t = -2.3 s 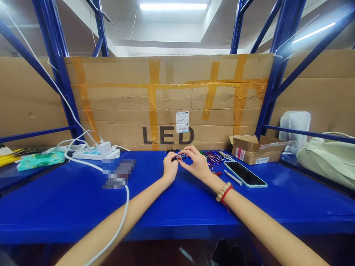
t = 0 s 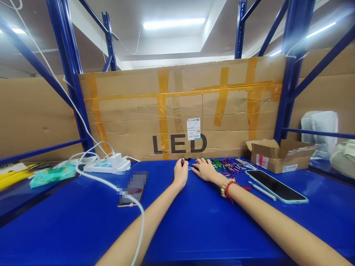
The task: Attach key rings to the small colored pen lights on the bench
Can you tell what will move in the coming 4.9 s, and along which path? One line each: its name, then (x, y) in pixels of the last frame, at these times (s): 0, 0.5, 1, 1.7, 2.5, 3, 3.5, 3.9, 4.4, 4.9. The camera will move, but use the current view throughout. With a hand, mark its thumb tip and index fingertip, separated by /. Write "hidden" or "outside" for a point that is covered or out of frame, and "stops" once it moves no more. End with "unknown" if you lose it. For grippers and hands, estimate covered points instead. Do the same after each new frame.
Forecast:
dark purple pen light: (177, 162) (176, 161) (188, 172) (188, 173) hidden hidden hidden hidden hidden hidden
red pen light: hidden hidden hidden hidden (190, 171) (191, 169) (191, 170) (191, 169) (191, 171) (203, 155)
right hand: (192, 167)/(192, 166) (200, 170)/(200, 171) (200, 172)/(204, 175) (197, 173)/(200, 174) (187, 170)/(183, 169) (188, 168)/(184, 167) (188, 169)/(183, 166) (188, 168)/(183, 166) (188, 170)/(185, 170) (202, 157)/(198, 155)

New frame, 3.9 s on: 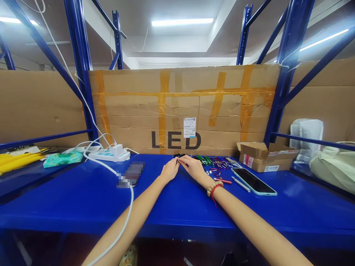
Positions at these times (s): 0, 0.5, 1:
red pen light: (183, 163) (183, 164) (194, 151)
right hand: (180, 161)/(176, 159) (180, 162)/(177, 163) (192, 152)/(190, 151)

